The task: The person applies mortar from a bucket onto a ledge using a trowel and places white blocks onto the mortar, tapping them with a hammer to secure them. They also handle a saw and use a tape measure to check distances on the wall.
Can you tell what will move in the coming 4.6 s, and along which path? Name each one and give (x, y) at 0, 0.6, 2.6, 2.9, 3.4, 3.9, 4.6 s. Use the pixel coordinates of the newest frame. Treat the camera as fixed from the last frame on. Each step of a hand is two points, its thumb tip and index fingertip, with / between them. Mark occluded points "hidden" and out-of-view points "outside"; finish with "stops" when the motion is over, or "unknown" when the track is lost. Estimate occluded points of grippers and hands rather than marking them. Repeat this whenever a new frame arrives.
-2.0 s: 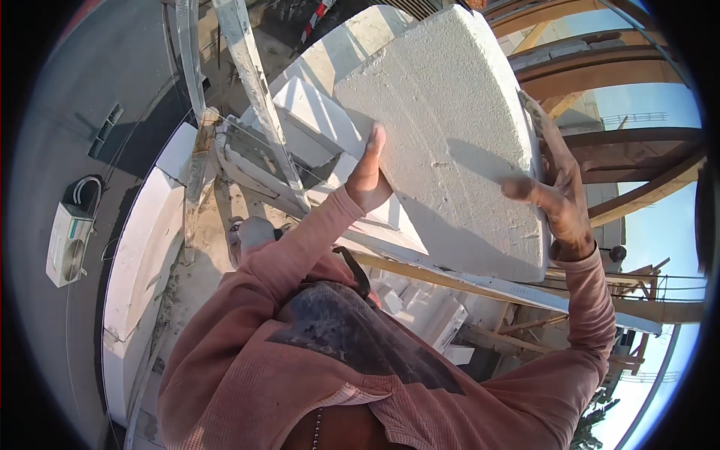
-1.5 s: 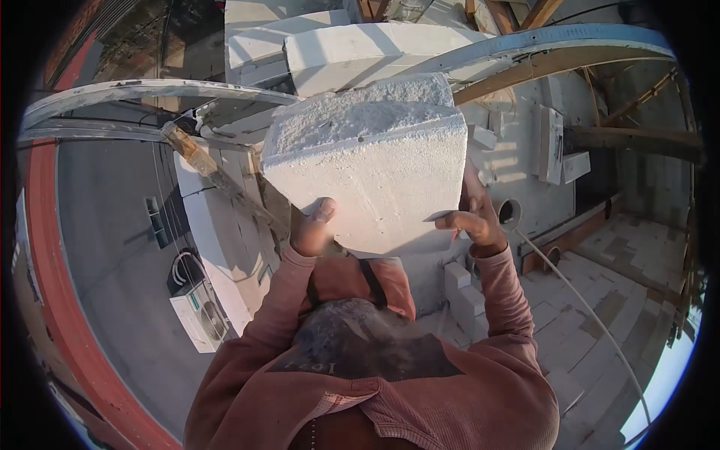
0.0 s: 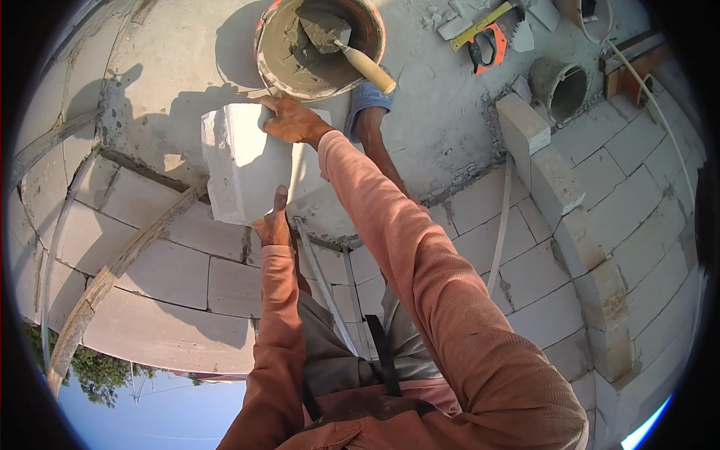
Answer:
white concrete block: (259, 161) (271, 164) (300, 184) (295, 193) (287, 182) stops
yellow-handled claw hammer: (486, 22) (486, 22) hidden (440, 108) (381, 199) (509, 107) (386, 165)
orange mortar bucket: (319, 43) (317, 41) (373, 8) stops
left hand: (285, 183)/(270, 179) (289, 190)/(272, 183) (307, 225)/(279, 202) (303, 236)/(274, 211) (269, 202)/(260, 210) (275, 199)/(262, 203) (271, 201)/(256, 205)
right hand: (266, 122)/(258, 97) outside unknown

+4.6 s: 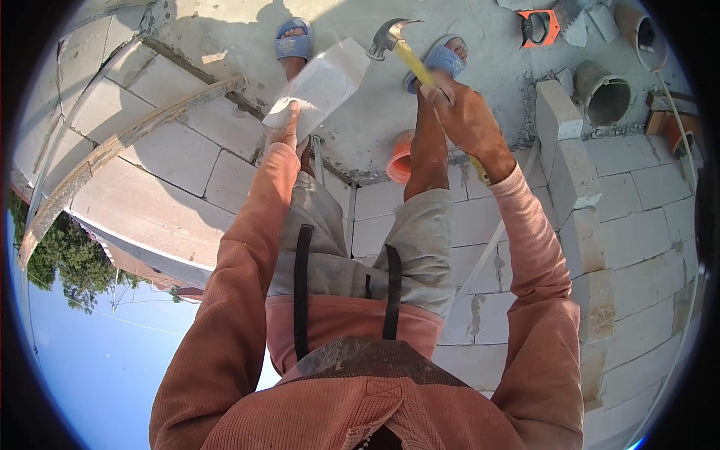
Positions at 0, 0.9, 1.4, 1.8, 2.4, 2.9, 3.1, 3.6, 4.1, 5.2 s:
white concrete block: (321, 88) (323, 85) (339, 84) (339, 81) (335, 63) (333, 56) (330, 61) (338, 51) (326, 40) (362, 68)
yellow-handled claw hammer: (416, 67) (485, 74) (502, 68) (568, 19) (564, 24) (564, 24) (564, 24) (564, 24) (564, 24) hidden
wooden-handled trowel: outside outside outside outside outside (476, 12) (441, 50) (447, 81) (445, 90) (558, 159)
left hand: (297, 101)/(281, 107) (301, 94)/(277, 105) (327, 96)/(275, 104) (341, 123)/(279, 91) (335, 96)/(278, 71) (334, 89)/(273, 61) (331, 89)/(269, 64) (343, 84)/(279, 54) (317, 41)/(257, 27) (358, 105)/(321, 58)
right hand: (427, 80)/(432, 80) (467, 100)/(476, 92) (492, 78)/(489, 95) (551, 13)/(548, 22) outside (470, 49)/(466, 53) (437, 95)/(433, 98) (435, 122)/(461, 109) (437, 119)/(445, 115) (506, 140)/(501, 137)

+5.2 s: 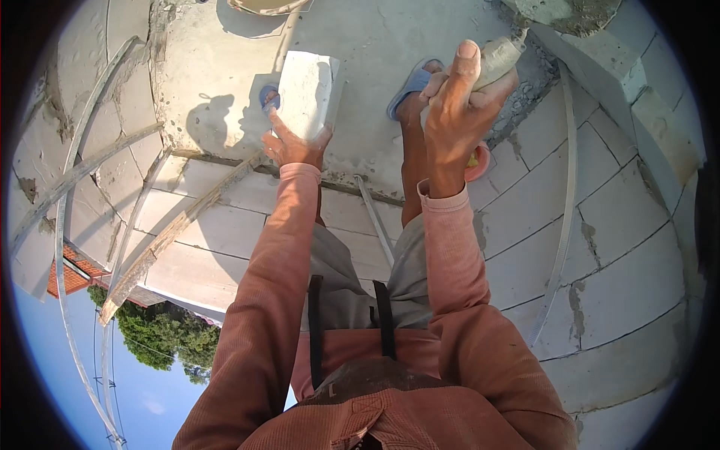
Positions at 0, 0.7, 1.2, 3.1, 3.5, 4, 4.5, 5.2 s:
white concrete block: (309, 96) (309, 96) (310, 93) (310, 83) (310, 77) (309, 81) (302, 97) (301, 101)
wooden-handled trowel: (522, 28) (438, 70) (482, 57) (340, 80) (460, 13) (414, 50) (339, 94) (341, 86)
left hand: (328, 128)/(271, 108) (328, 128)/(270, 110) (329, 125)/(271, 107) (335, 116)/(272, 96) (334, 109)/(270, 94) (330, 113)/(267, 98) (330, 125)/(269, 111) (331, 130)/(271, 120)
right hand: (437, 57)/(452, 62) (384, 104)/(404, 94) (411, 86)/(425, 84) (353, 118)/(368, 100) (411, 63)/(447, 53) (389, 76)/(404, 81) (348, 123)/(365, 113) (351, 117)/(371, 109)

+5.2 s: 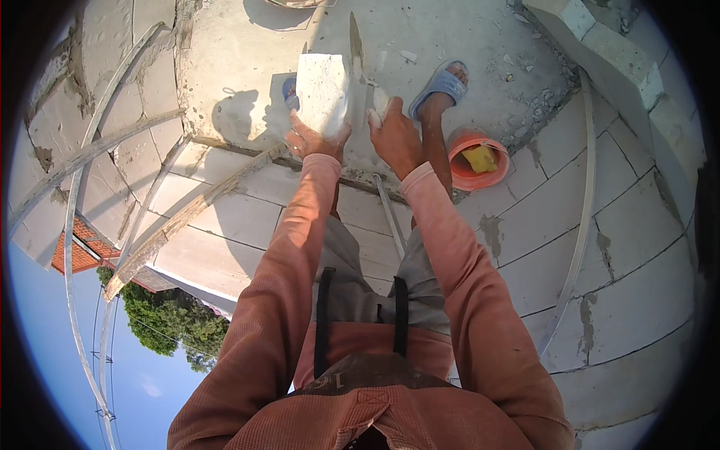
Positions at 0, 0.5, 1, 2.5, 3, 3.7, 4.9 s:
wooden-handled trowel: (363, 79) (364, 86) (502, 34) (350, 77) (466, 32) (416, 58) (417, 29)
left hand: (352, 124)/(293, 110) (354, 129)/(296, 114) (352, 123)/(294, 111) (346, 117)/(285, 109) (341, 119)/(285, 112) (343, 115)/(283, 109) (324, 105)/(269, 102)
right hand: (372, 110)/(393, 104) (373, 107)/(394, 96) (412, 72)/(440, 68) (370, 92)/(394, 87) (400, 72)/(426, 65) (378, 91)/(405, 83) (378, 71)/(406, 62)

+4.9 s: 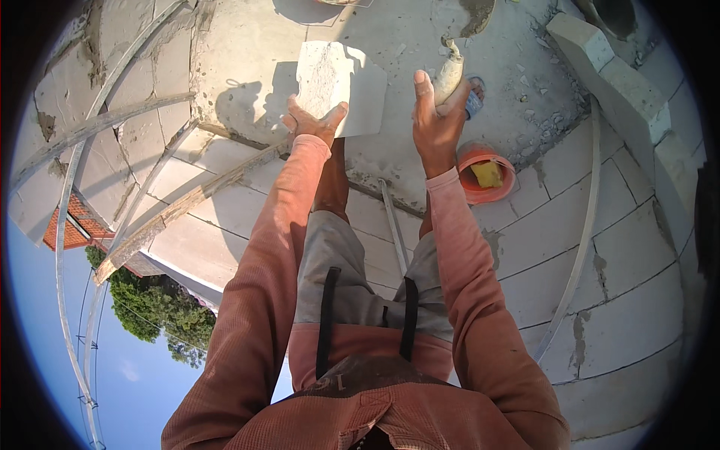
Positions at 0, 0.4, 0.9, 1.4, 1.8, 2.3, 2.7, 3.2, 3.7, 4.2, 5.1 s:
white concrete block: (338, 87) (336, 91) (336, 96) (338, 97) (336, 99) (340, 102) (345, 106) (277, 52) (268, 56) (264, 85) (265, 87)
wooden-handled trowel: (452, 43) (371, 75) (464, 62) (479, 42) outside outside outside outside stops
left hand: (346, 106)/(289, 95) (346, 111)/(289, 102) (342, 109)/(285, 90) (348, 118)/(289, 93) (349, 107)/(292, 105) (347, 97)/(298, 123) (350, 115)/(303, 133) (296, 66)/(245, 95) (286, 68)/(236, 101) (265, 102)/(220, 129) (268, 101)/(225, 132)
right hand: (412, 79)/(438, 74) (381, 115)/(400, 105) (464, 81)/(478, 87) (476, 68)/(493, 71) outside outside outside (538, 20)/(547, 12) unknown

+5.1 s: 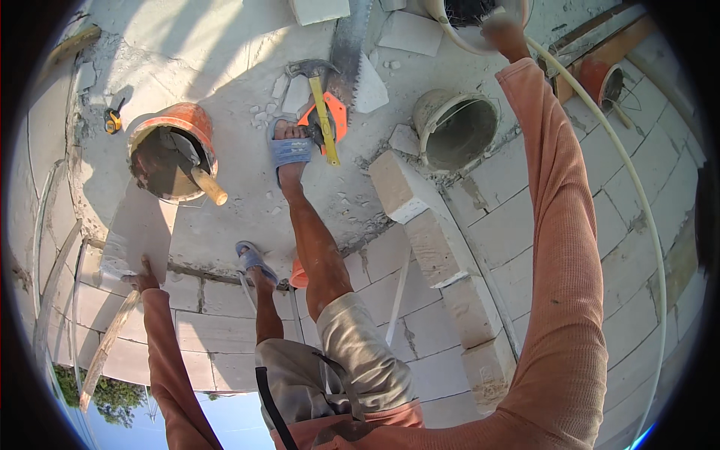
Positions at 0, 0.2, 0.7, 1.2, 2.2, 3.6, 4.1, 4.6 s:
yellow-handled claw hammer: (322, 110) (322, 110) (322, 110) (322, 110) (362, 77) (180, 290) (188, 298) (184, 276)
small metal nail: hidden hidden hidden (297, 177) (141, 286) hidden hidden hidden
left hand: (144, 250)/(120, 277) (143, 251)/(119, 278) (143, 260)/(122, 280) (235, 231)/(225, 201) (140, 288)/(140, 280) (152, 268)/(146, 261) (156, 265)/(146, 261) (163, 290)/(157, 287)
right hand: (484, 23)/(481, 18) (481, 25)/(479, 20) (463, 17)/(464, 19) (306, 135)/(304, 136) (337, 98)/(350, 99) (187, 316)/(182, 307) (182, 316)/(179, 306) (189, 302)/(189, 291)

